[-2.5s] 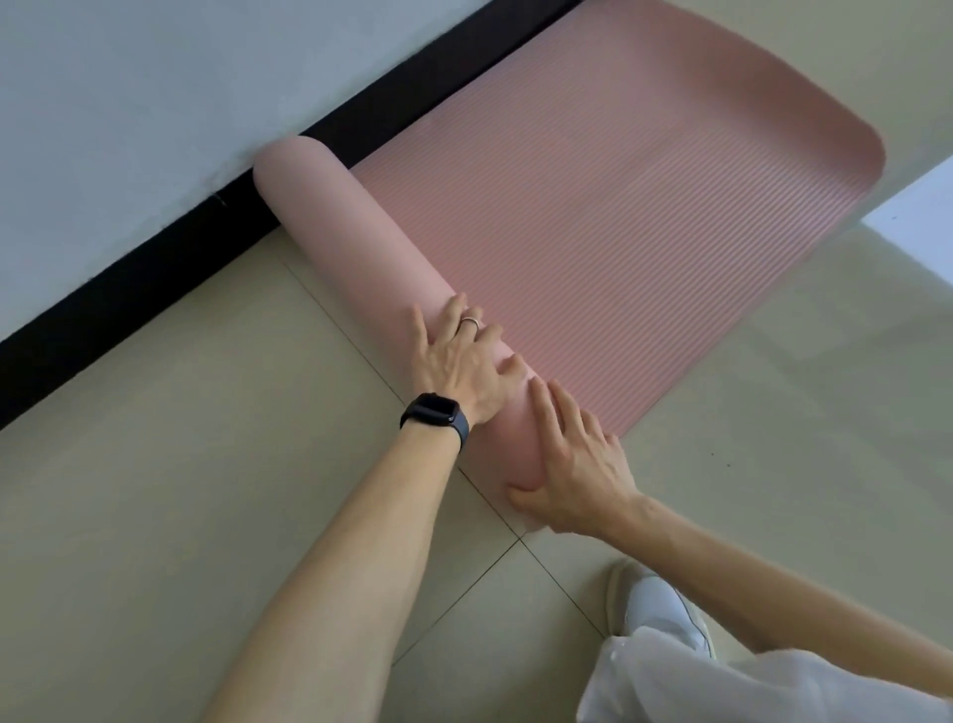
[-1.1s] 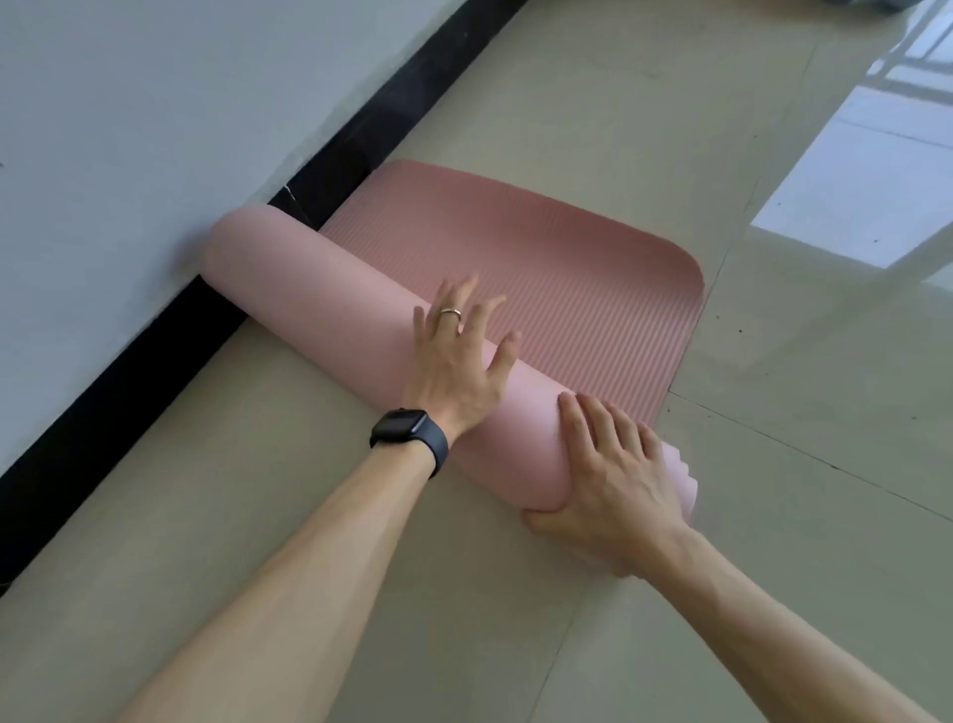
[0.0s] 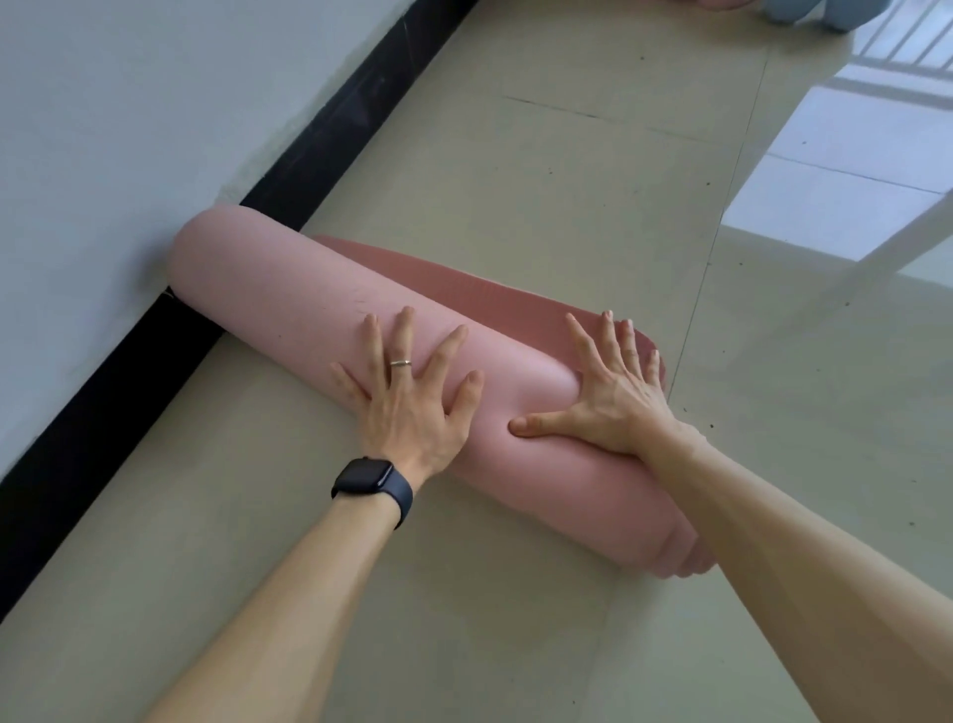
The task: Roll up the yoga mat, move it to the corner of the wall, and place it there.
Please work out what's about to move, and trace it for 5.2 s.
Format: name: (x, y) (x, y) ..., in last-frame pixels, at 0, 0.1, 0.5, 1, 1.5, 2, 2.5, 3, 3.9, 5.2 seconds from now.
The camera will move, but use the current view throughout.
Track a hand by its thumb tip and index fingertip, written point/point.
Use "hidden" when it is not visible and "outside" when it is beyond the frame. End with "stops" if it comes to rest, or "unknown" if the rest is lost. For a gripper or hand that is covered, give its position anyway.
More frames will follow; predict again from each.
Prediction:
pink yoga mat: (444, 380) (446, 376) (455, 395) (419, 442) outside hidden hidden hidden hidden hidden
left hand: (473, 373)/(459, 328) (478, 357)/(464, 314) (472, 375)/(455, 324) (419, 528)/(400, 452) outside unknown
right hand: (514, 423)/(577, 307) (517, 411)/(582, 301) (508, 433)/(563, 357) (487, 560)/(531, 441) outside unknown

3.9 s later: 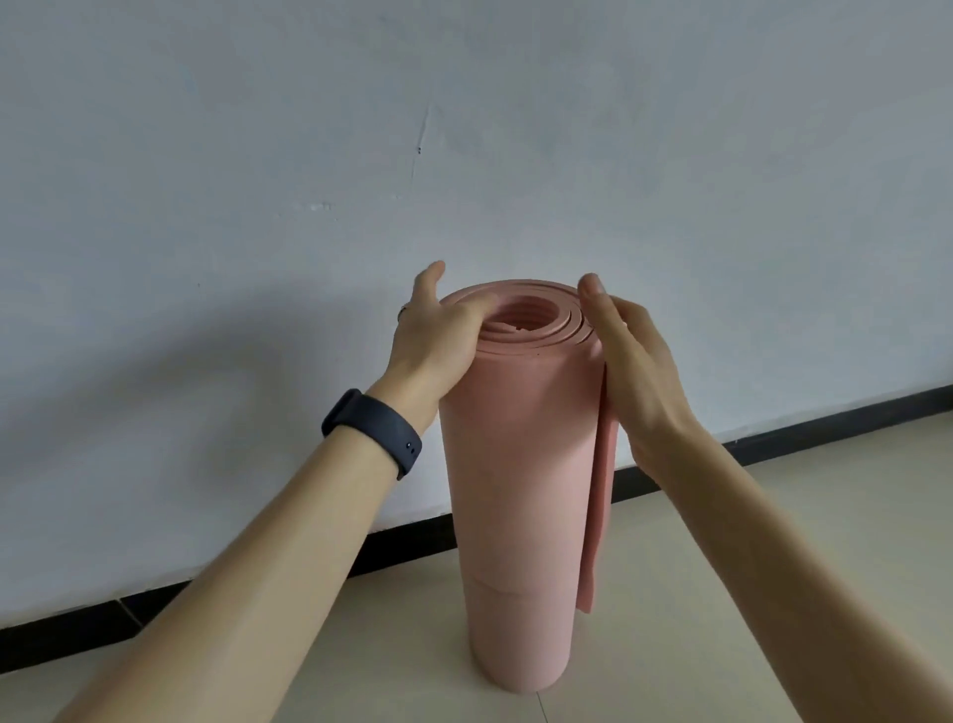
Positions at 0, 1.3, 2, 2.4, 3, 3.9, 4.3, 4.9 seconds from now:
pink yoga mat: (524, 477) (513, 418) hidden hidden outside outside outside outside
left hand: (494, 289)/(448, 258) (446, 416)/(462, 334) unknown
right hand: (587, 280)/(576, 304) (589, 433)/(595, 348) unknown

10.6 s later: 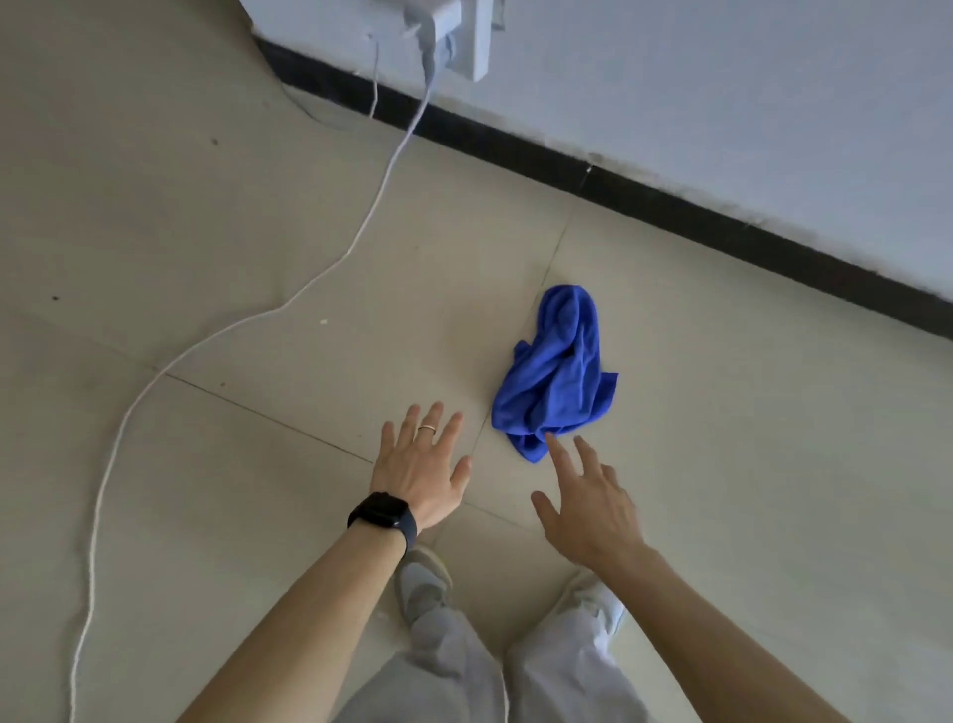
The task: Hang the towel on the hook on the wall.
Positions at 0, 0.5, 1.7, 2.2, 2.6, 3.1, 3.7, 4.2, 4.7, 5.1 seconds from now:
right hand: (536, 488)/(554, 428) (549, 427)/(546, 402) unknown

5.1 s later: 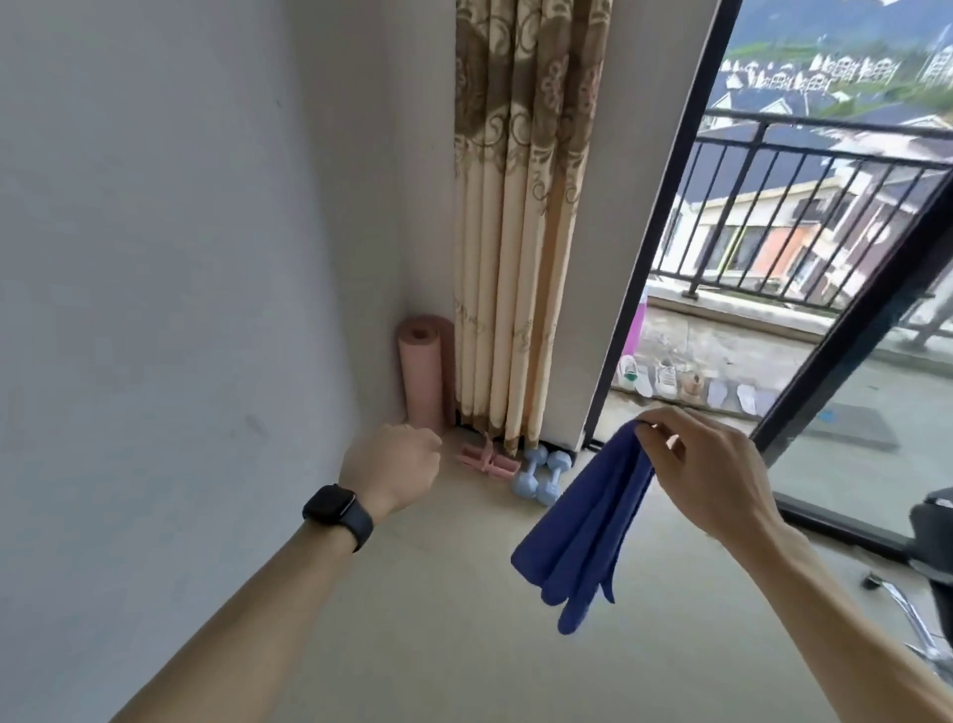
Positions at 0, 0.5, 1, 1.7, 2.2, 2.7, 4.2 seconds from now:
blue towel: (585, 529) (510, 349) (435, 248) (289, 149) (227, 79) (167, 58) (206, 135)
left hand: (434, 448)/(440, 438) (398, 331)/(399, 330) (338, 225)/(334, 223) (237, 65)/(233, 66) outside outside (312, 358)/(282, 355)
right hand: (644, 426)/(635, 423) (511, 286)/(506, 287) (413, 195)/(407, 198) (261, 61)/(262, 64) outside outside (336, 304)/(321, 303)

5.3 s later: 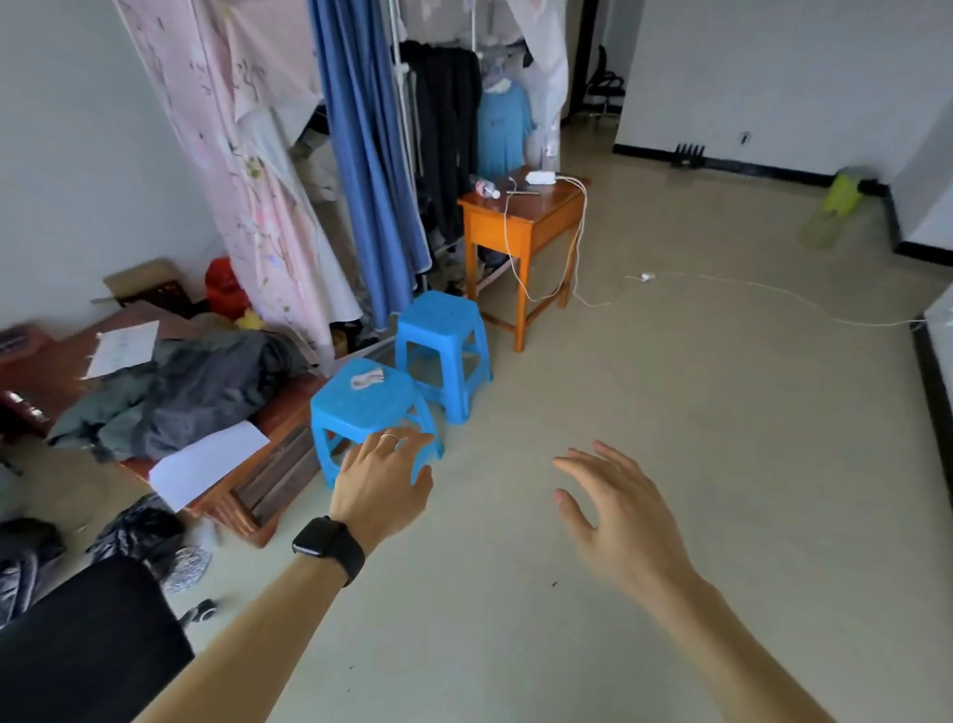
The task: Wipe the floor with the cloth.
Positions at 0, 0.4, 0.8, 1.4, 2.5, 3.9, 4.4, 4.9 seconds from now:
small pinkish-gray cloth: (366, 379) (366, 379) (366, 379) (366, 379) (458, 265) (889, 328) outside outside
left hand: (427, 464)/(430, 430) (374, 370)/(373, 351) (354, 343)/(351, 333) (361, 380)/(359, 372) (449, 255)/(455, 258) (921, 318)/(908, 331) outside outside
right hand: (565, 491)/(559, 467) (468, 361)/(464, 354) (420, 339)/(418, 339) (389, 381)/(393, 381) (456, 264)/(458, 263) (878, 338)/(900, 328) outside outside

